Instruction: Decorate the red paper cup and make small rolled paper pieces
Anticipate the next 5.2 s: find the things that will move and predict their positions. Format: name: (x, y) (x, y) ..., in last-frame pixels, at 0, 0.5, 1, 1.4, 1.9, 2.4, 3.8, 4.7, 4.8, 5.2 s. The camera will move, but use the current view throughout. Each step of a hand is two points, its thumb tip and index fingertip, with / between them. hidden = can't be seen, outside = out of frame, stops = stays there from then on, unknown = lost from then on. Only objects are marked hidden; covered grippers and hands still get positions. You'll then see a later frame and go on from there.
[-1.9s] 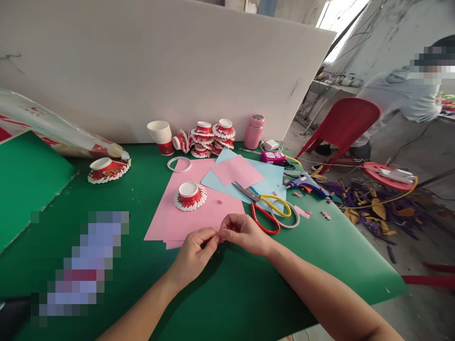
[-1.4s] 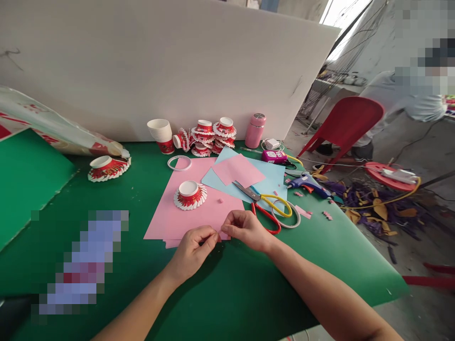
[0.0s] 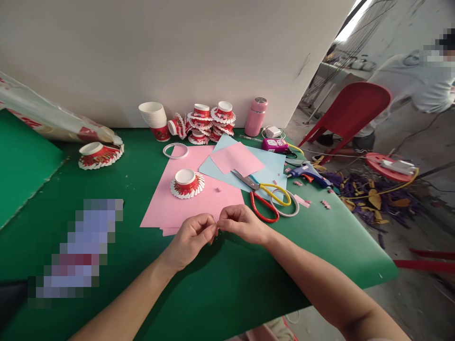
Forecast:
small folded pink paper strip: (217, 225) (217, 220) (211, 225) (221, 226) (220, 223) (220, 223) (226, 188) (242, 171) (247, 169) (251, 167)
red and yellow handled scissors: (261, 191) (261, 191) (261, 191) (261, 191) (261, 191) (261, 191) (261, 195) (303, 203) (305, 203) (318, 212)
small notched pink paper sheet: (237, 160) (237, 160) (237, 160) (237, 160) (237, 160) (237, 160) (237, 160) (249, 177) (253, 179) (259, 156)
left hand: (217, 224)/(209, 238) (208, 213)/(205, 225) (208, 216)/(203, 231) (219, 225)/(225, 235) (218, 223)/(218, 236) (218, 223)/(215, 235) (230, 191)/(228, 196) (243, 175)/(243, 180) (246, 173)/(247, 180) (251, 171)/(250, 175)
right hand: (214, 224)/(223, 231) (227, 200)/(229, 205) (231, 197)/(236, 207) (217, 225)/(226, 226) (217, 209)/(222, 222) (218, 210)/(224, 220) (266, 204)/(269, 193) (298, 200)/(291, 210) (300, 201)/(293, 211) (317, 210)/(299, 216)

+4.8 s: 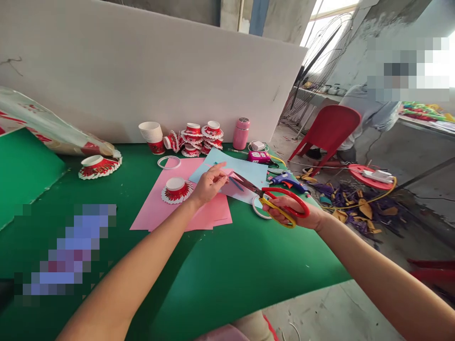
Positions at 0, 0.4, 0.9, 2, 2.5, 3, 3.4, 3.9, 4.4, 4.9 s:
small folded pink paper strip: (227, 174) (232, 173) (229, 171) (234, 201) (238, 206) (252, 208) (307, 218) (252, 206) (204, 208) (196, 210)
red and yellow handled scissors: (270, 199) (279, 206) (271, 212) (269, 235) (266, 236) (274, 244) (322, 269) (308, 247) (251, 202) (250, 200)
small notched pink paper sheet: (235, 185) (239, 165) (244, 180) (236, 175) stops
left hand: (227, 178)/(228, 184) (232, 177)/(232, 180) (230, 172)/(230, 176) (234, 203)/(232, 209) (240, 209)/(237, 213) (251, 213)/(248, 218) (306, 222)/(302, 224) (256, 207)/(250, 213) (208, 211)/(207, 212) (202, 212)/(204, 218)
right hand: (269, 199)/(266, 210) (282, 206)/(272, 214) (267, 234)/(272, 220) (265, 234)/(266, 246) (260, 236)/(262, 246) (268, 242)/(269, 255) (317, 255)/(305, 272) (302, 240)/(298, 253) (253, 206)/(257, 197) (197, 206)/(198, 211)

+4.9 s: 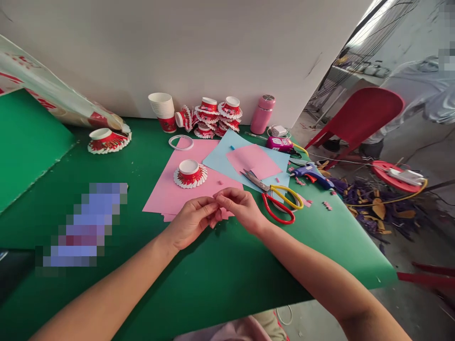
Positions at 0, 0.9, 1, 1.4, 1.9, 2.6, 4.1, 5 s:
small folded pink paper strip: (215, 200) (219, 205) (218, 204) (221, 205) (222, 205) (219, 209) (220, 208) (218, 205)
right hand: (217, 196)/(216, 201) (223, 202)/(220, 198) (222, 202)/(219, 198) (223, 202)/(218, 200) (222, 202)/(216, 202) (220, 203)/(224, 195) (220, 212)/(222, 216) (217, 206)/(221, 213)

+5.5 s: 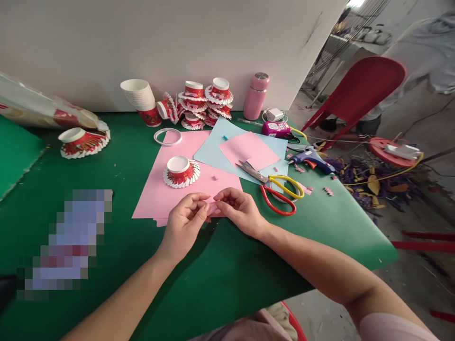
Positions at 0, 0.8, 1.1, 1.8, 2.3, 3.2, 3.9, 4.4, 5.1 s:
small folded pink paper strip: (212, 204) (212, 203) (211, 205) (211, 204) (208, 204) (211, 209) (211, 209) (212, 200) (199, 189)
left hand: (210, 203)/(209, 198) (212, 206)/(212, 212) (214, 208)/(210, 219) (212, 206)/(211, 217) (210, 206)/(209, 218) (210, 210)/(209, 220) (217, 213)/(207, 216) (211, 202)/(204, 202) (193, 196)/(201, 187)
right hand: (214, 203)/(217, 201) (215, 206)/(216, 204) (214, 202)/(216, 213) (215, 212)/(213, 212) (212, 212)/(212, 213) (213, 209)/(214, 216) (214, 209)/(213, 212) (213, 203)/(217, 198) (193, 186)/(203, 197)

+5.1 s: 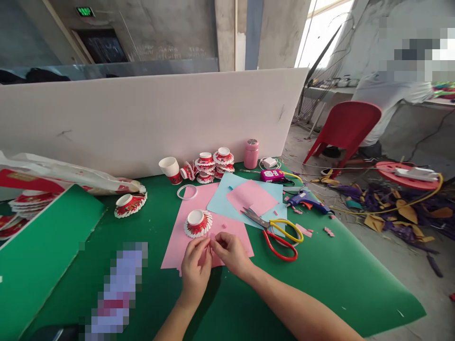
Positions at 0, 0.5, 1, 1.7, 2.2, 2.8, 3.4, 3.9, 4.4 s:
small folded pink paper strip: (211, 242) (212, 247) (210, 245) (210, 248) (209, 248) (209, 249) (210, 250) stops
left hand: (207, 248)/(212, 239) (210, 253)/(214, 241) (204, 246)/(205, 251) (208, 247)/(208, 250) (211, 250)/(211, 250) (210, 251)/(210, 252) (208, 249)/(207, 250) (209, 248)/(209, 248) (212, 250)/(211, 254)
right hand: (207, 240)/(214, 248) (211, 244)/(217, 251) (211, 244)/(219, 249) (212, 246)/(216, 246) (211, 243)/(216, 244) (212, 247)/(210, 247) stops

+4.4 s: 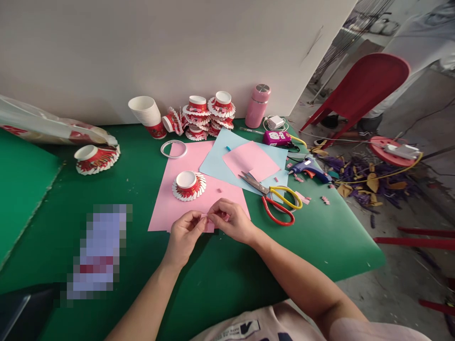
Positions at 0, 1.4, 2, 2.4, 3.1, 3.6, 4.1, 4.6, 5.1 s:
right hand: (210, 216)/(209, 219) (214, 213)/(204, 203) (210, 215)/(209, 217) (208, 215)/(210, 219) (212, 214)/(212, 218) (211, 216)/(209, 220) (210, 213)/(210, 217) (207, 213)/(211, 217) (208, 218)/(212, 220)

